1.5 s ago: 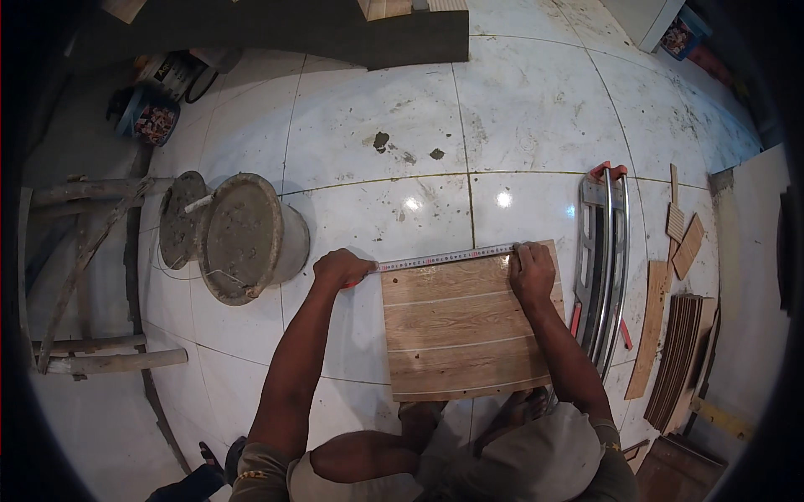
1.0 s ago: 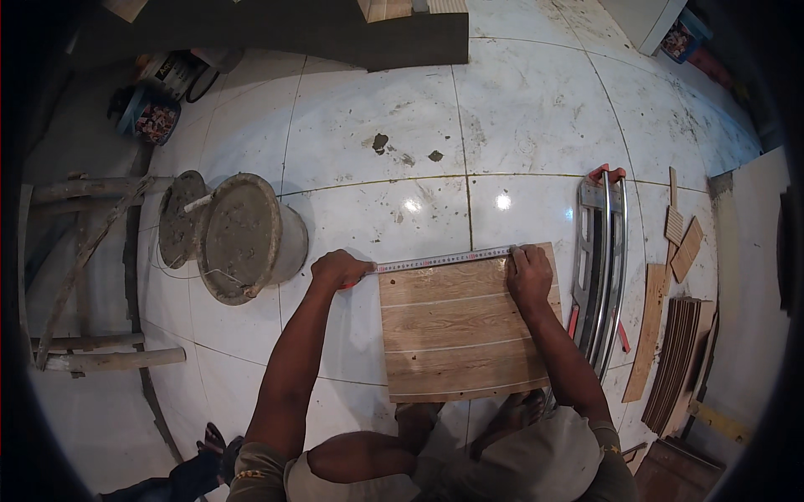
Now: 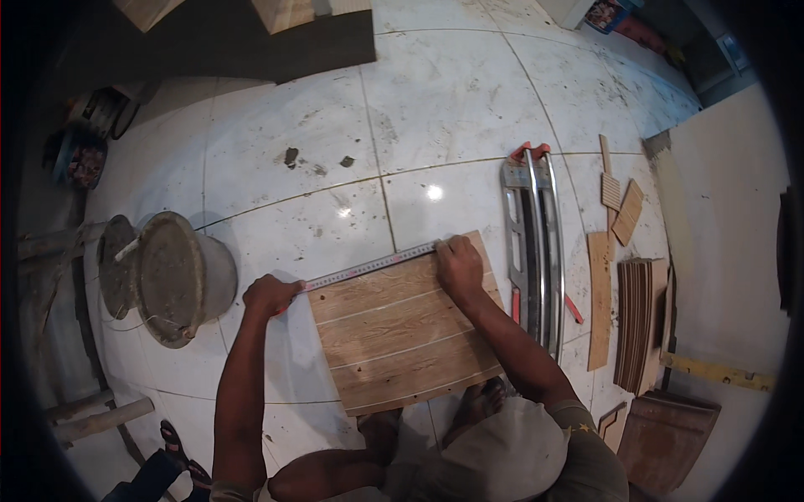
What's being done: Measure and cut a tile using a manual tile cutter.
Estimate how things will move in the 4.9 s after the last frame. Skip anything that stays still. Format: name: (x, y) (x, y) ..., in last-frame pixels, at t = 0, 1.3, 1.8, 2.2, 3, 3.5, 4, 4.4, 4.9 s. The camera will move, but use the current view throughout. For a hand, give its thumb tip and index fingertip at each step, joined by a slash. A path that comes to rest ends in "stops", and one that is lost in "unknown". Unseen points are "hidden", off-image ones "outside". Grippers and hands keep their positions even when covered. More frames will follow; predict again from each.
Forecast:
red tape measure: (361, 269) (402, 392) (399, 403) stops
left hand: (303, 288)/(275, 299) (333, 398)/(329, 400) (338, 412)/(338, 415) stops
right hand: (441, 256)/(439, 249) (483, 381)/(483, 370) (492, 389)/(489, 378) stops

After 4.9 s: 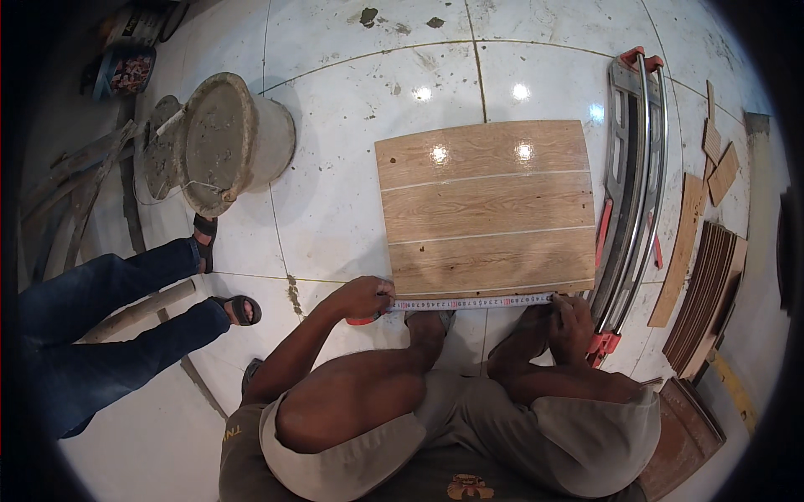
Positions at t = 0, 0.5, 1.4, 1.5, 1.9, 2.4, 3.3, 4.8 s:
wood-look ceramic tile: (486, 206) (486, 206) (486, 206) (486, 206) (486, 206) (486, 206) (486, 206) (505, 173)
red tape measure: (457, 302) (459, 302) (460, 304) (458, 302) (454, 302) (458, 303) (424, 290) hidden
left hand: (388, 302)/(390, 305) (390, 302)/(392, 304) (394, 304)/(395, 307) (392, 304)/(394, 307) (391, 303)/(392, 306) (385, 303)/(384, 305) (384, 330)/(387, 301) (405, 168)/(416, 177)
right hand: (557, 311)/(557, 298) (559, 310)/(560, 296) (558, 307)/(561, 295) (558, 307)/(561, 295) (558, 306)/(560, 295) (550, 307)/(556, 294) (509, 288)/(508, 278) (559, 259)/(602, 249)

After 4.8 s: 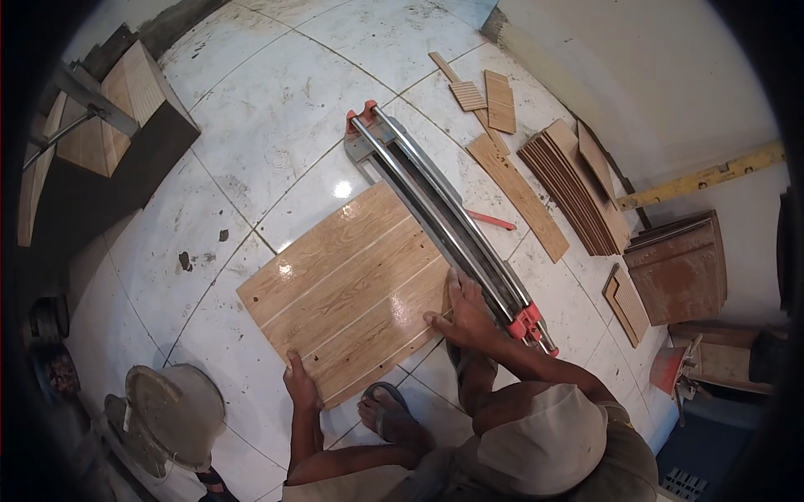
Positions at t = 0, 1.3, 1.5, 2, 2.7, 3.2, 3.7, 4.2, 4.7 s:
wood-look ceramic tile: (349, 295) (376, 238) (374, 238) (377, 236) stops
left hand: (288, 351)/(303, 348) (321, 290)/(313, 291) (321, 292)/(315, 293) (323, 290)/(316, 293) (321, 291)/(316, 295) (321, 289)/(316, 295) (323, 289)/(317, 293) stops
right hand: (431, 315)/(456, 273) (483, 242)/(481, 245) (484, 240)/(483, 245) (485, 240)/(483, 243) (485, 238)/(485, 244) (481, 236)/(481, 242) (483, 234)/(481, 242) (483, 233)/(482, 241) (487, 235)/(487, 244)

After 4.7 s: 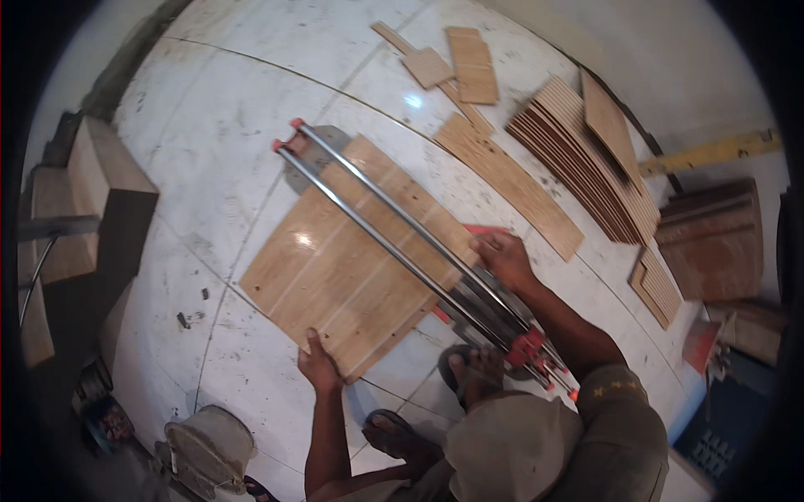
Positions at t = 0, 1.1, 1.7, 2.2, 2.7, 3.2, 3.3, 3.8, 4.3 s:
tile cutter's red sliding carriage with handle: (526, 349) (526, 349) (520, 339) (452, 272) stops
left hand: (310, 332)/(309, 328) (310, 331)/(309, 327) (315, 331)/(310, 326) (318, 329)/(311, 322) (329, 333)/(313, 325) stops
right hand: (474, 243)/(477, 252) (499, 263)/(498, 261) (583, 380)/(570, 403) (534, 360)/(540, 356) stops

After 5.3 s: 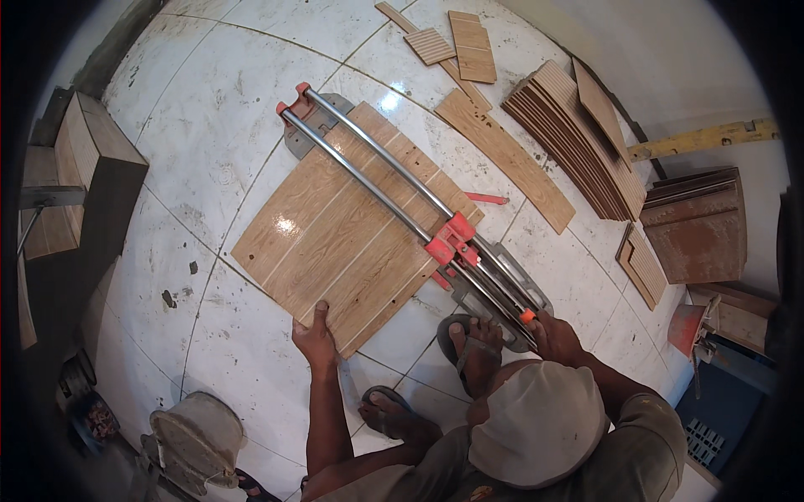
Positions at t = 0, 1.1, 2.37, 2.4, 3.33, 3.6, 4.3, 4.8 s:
tile cutter's red sliding carriage with handle: (451, 238) (450, 242) (452, 246) (452, 245) (450, 245) (452, 244) (416, 205) (303, 107)
right hand: (532, 325)/(537, 324) (533, 325)/(536, 326) (531, 326)/(537, 329) (531, 326)/(537, 330) (529, 328)/(537, 327) (530, 329)/(539, 328) (508, 298)/(517, 299) (397, 184)/(416, 197)

